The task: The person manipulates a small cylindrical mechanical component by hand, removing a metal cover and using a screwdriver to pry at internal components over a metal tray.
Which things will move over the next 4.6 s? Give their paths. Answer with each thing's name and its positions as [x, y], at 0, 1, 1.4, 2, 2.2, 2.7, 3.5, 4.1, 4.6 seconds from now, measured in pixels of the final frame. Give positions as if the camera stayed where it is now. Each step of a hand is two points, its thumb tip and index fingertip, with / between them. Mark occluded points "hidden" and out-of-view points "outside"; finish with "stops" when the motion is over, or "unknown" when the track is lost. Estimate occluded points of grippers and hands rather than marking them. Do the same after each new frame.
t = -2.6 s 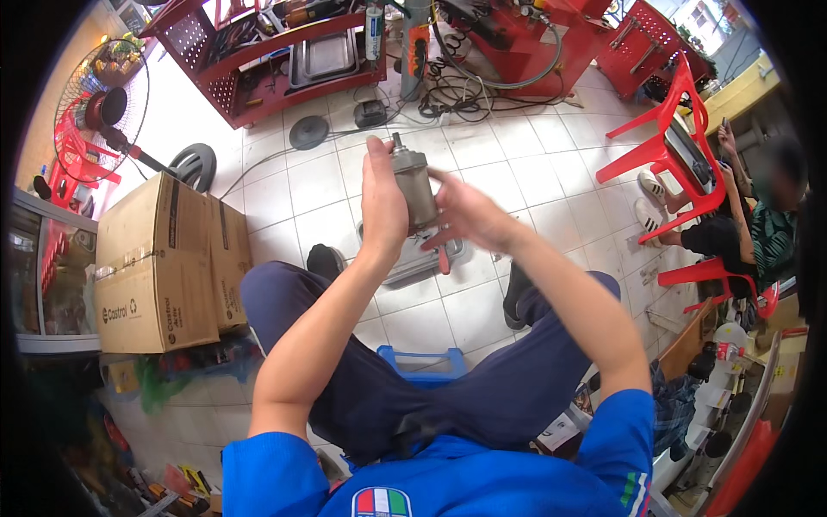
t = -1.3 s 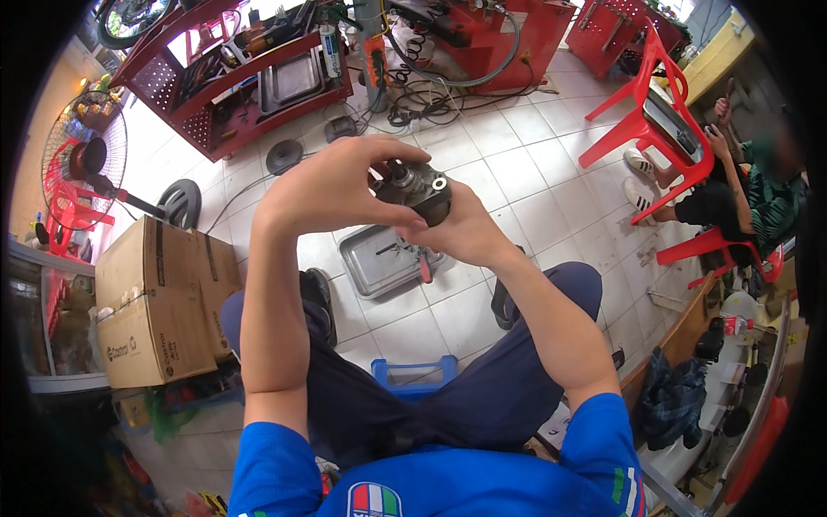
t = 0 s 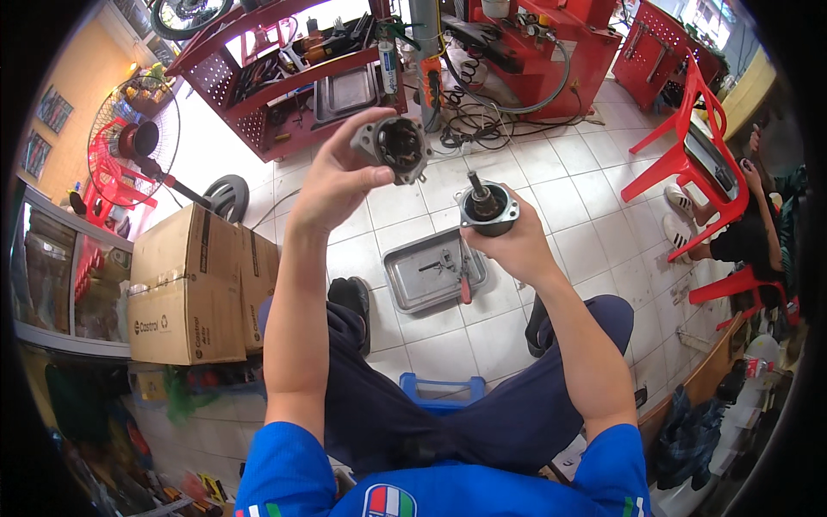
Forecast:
cylindrical starter motor body: [488, 212] [485, 224] [485, 232] [485, 219] [485, 224] [485, 227] [486, 232] [491, 227] [492, 224]
gray metal motor end cover: [395, 146] [469, 173] [468, 183] [474, 163] [474, 173] [469, 179] [470, 186] [483, 193] [487, 195]
left hand: [390, 177]/[388, 108] [473, 198]/[461, 124] [466, 213]/[462, 126] [473, 176]/[457, 129] [478, 195]/[464, 128] [468, 197]/[459, 135] [471, 215]/[466, 131] [477, 213]/[470, 131] [467, 173]/[466, 131]
right hand: [464, 232]/[470, 205] [454, 245]/[459, 224] [448, 250]/[454, 221] [452, 243]/[459, 229] [453, 246]/[459, 229] [453, 249]/[461, 231] [452, 250]/[459, 225] [455, 242]/[458, 229] [456, 235]/[463, 217]

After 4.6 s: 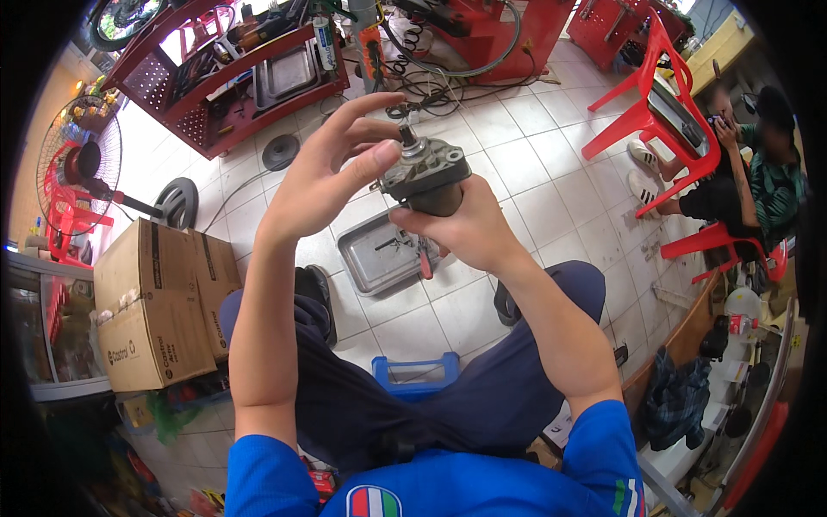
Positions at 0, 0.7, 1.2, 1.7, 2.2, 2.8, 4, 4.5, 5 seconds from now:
cylindrical starter motor body: [437, 198] [443, 191] [443, 197] [438, 207] [431, 205] [432, 205] [426, 226] [427, 229] [434, 218]
gray metal motor end cover: [424, 168] [433, 155] [424, 162] [416, 178] [412, 176] [416, 177] [395, 206] [403, 220] [413, 226]
left hand: [394, 146]/[396, 98] [417, 184]/[402, 99] [421, 205]/[411, 108] [415, 229]/[411, 118] [408, 232]/[399, 113] [409, 225]/[400, 107] [390, 248]/[409, 135] [393, 254]/[421, 145] [401, 259]/[437, 150]
right hand: [396, 216]/[403, 194] [401, 211]/[414, 184] [400, 214]/[409, 180] [399, 230]/[405, 195] [393, 231]/[399, 187] [396, 231]/[401, 190] [393, 255]/[398, 203] [393, 255]/[398, 198] [399, 246]/[406, 199]

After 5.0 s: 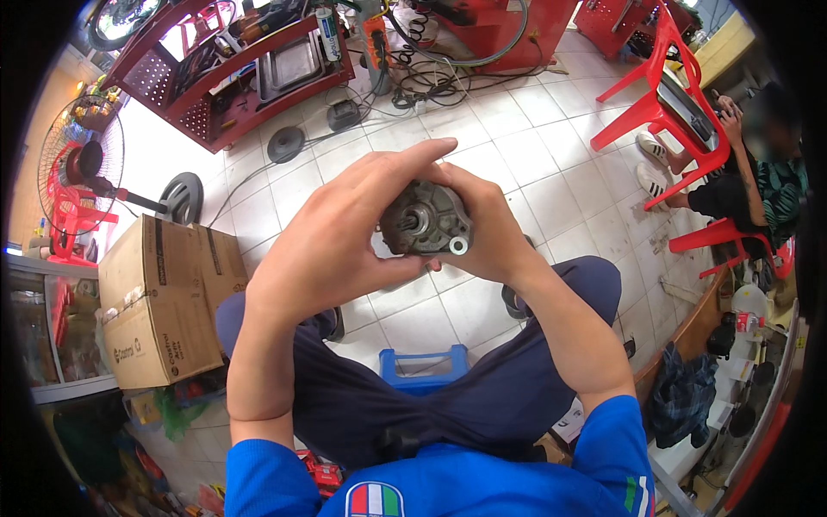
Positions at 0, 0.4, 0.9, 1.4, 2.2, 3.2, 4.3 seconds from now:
cylindrical starter motor body: [444, 210] [449, 201] [452, 196] [448, 206] [441, 225] [446, 218] [432, 183]
gray metal motor end cover: [424, 220] [419, 199] [423, 192] [428, 198] [426, 193] [430, 182] [436, 135]
left hand: [410, 254]/[448, 140] [398, 239]/[410, 170] [401, 224]/[413, 140] [410, 220]/[412, 126] [422, 204]/[407, 109] [439, 221]/[410, 108] [450, 179]/[434, 151]
right hand: [408, 239]/[415, 190] [412, 225]/[424, 172] [413, 221]/[425, 172] [407, 240]/[409, 191] [399, 243]/[398, 196] [403, 237]/[400, 211] [433, 216]/[437, 161]

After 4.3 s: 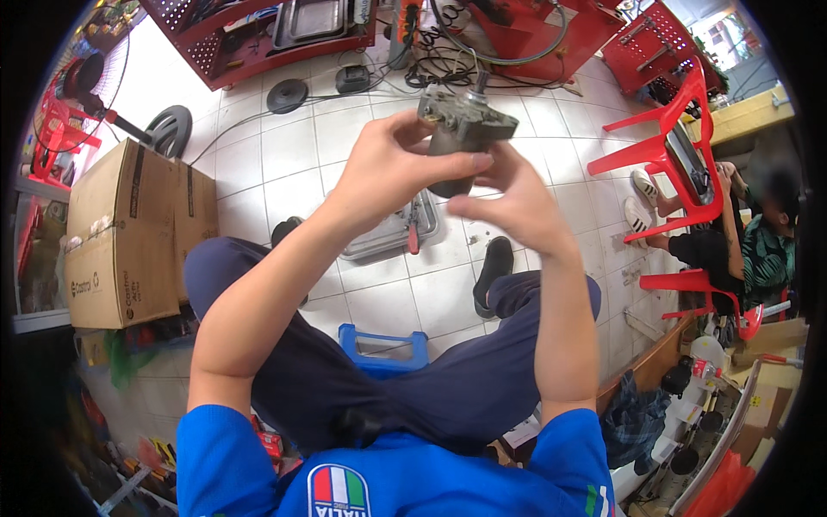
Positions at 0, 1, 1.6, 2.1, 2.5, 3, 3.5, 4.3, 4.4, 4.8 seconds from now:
cylindrical starter motor body: [451, 162] [439, 160] [441, 162] [431, 162] [435, 161] [436, 163] [443, 165] [446, 179] stops
gray metal motor end cover: [468, 116] [465, 150] [469, 154] [460, 156] [464, 157] [461, 160] [465, 167] [469, 176] stops
left hand: [473, 163]/[460, 131] [461, 183]/[440, 131] [462, 195]/[453, 142] [450, 191]/[444, 138] [455, 192]/[448, 137] [440, 188]/[443, 131] [429, 187]/[444, 136] [432, 199]/[442, 142] [439, 220]/[444, 147] [459, 223]/[443, 143]
right hand: [445, 195]/[458, 142] [458, 184]/[505, 93] [459, 194]/[510, 90] [447, 194]/[489, 101] [451, 197]/[493, 99] [446, 207]/[486, 98] [457, 227]/[491, 94] [472, 221]/[462, 133] [471, 221]/[460, 138] [467, 211]/[462, 143]

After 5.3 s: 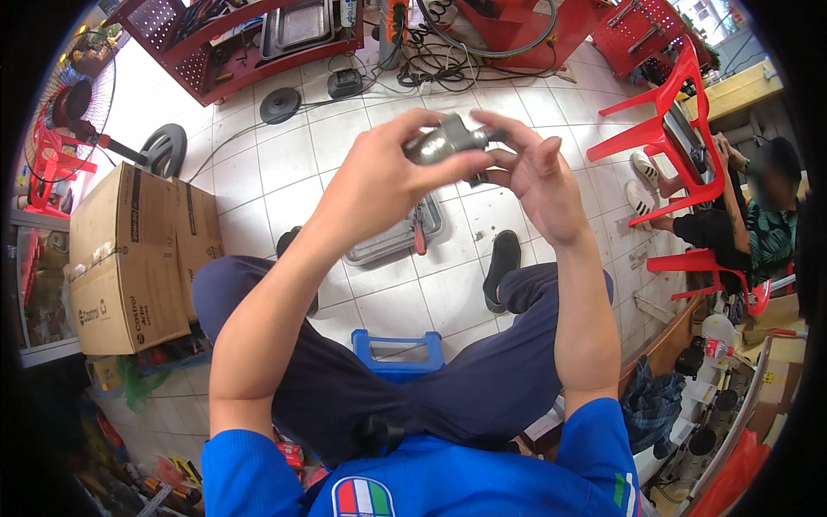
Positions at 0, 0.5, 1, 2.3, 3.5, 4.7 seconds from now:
cylindrical starter motor body: [430, 146] [436, 162] [438, 164] [438, 166] [445, 168] [437, 176]
gray metal motor end cover: [461, 140] [456, 117] [448, 114] [448, 113] [457, 120] [445, 129]
left hand: [479, 164]/[450, 137] [406, 84]/[464, 136] [400, 85]/[466, 132] [403, 89]/[453, 143] [420, 96]/[452, 143] [423, 96]/[459, 148]
right hand: [520, 151]/[484, 118] [475, 150]/[496, 108] [480, 144]/[484, 117] [483, 148]/[484, 123] [482, 142]/[488, 117] [470, 147]/[473, 123]

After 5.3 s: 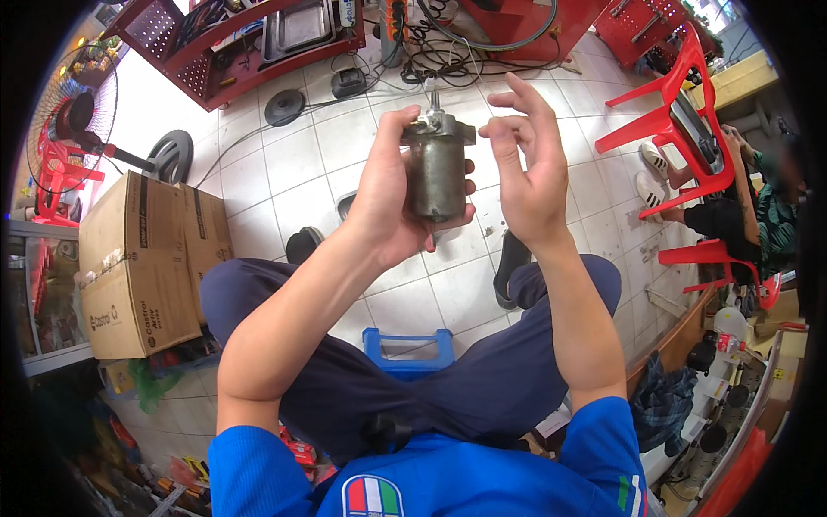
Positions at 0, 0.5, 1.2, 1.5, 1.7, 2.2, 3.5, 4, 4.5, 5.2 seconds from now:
cylindrical starter motor body: [438, 178] [406, 152] [309, 208] [289, 236] [296, 239] [296, 240] [393, 201] [386, 199] stops
gray metal motor end cover: [437, 131] [392, 99] [291, 173] [272, 204] [281, 212] [281, 215] [373, 163] [364, 160] [367, 155] [368, 154]
small screw: hidden hidden [408, 210] [408, 210] [405, 212] [398, 214] [376, 172] [364, 166] [370, 160] hidden
left hand: [410, 108]/[462, 149] [359, 94]/[431, 111] [266, 174]/[318, 177] [243, 204]/[296, 202] [250, 206]/[302, 205] [251, 211]/[304, 206] [347, 157]/[407, 164] [335, 157]/[396, 164] [340, 153]/[403, 154] [336, 154]/[399, 149]
right hand: [485, 127]/[506, 84] [490, 120]/[499, 101] [435, 210]/[437, 204] [418, 220]/[420, 217] [406, 220]/[407, 219] [398, 219]/[402, 219] [396, 173]/[394, 167] [386, 170]/[386, 162] [392, 169]/[393, 161] [380, 167]/[390, 159]

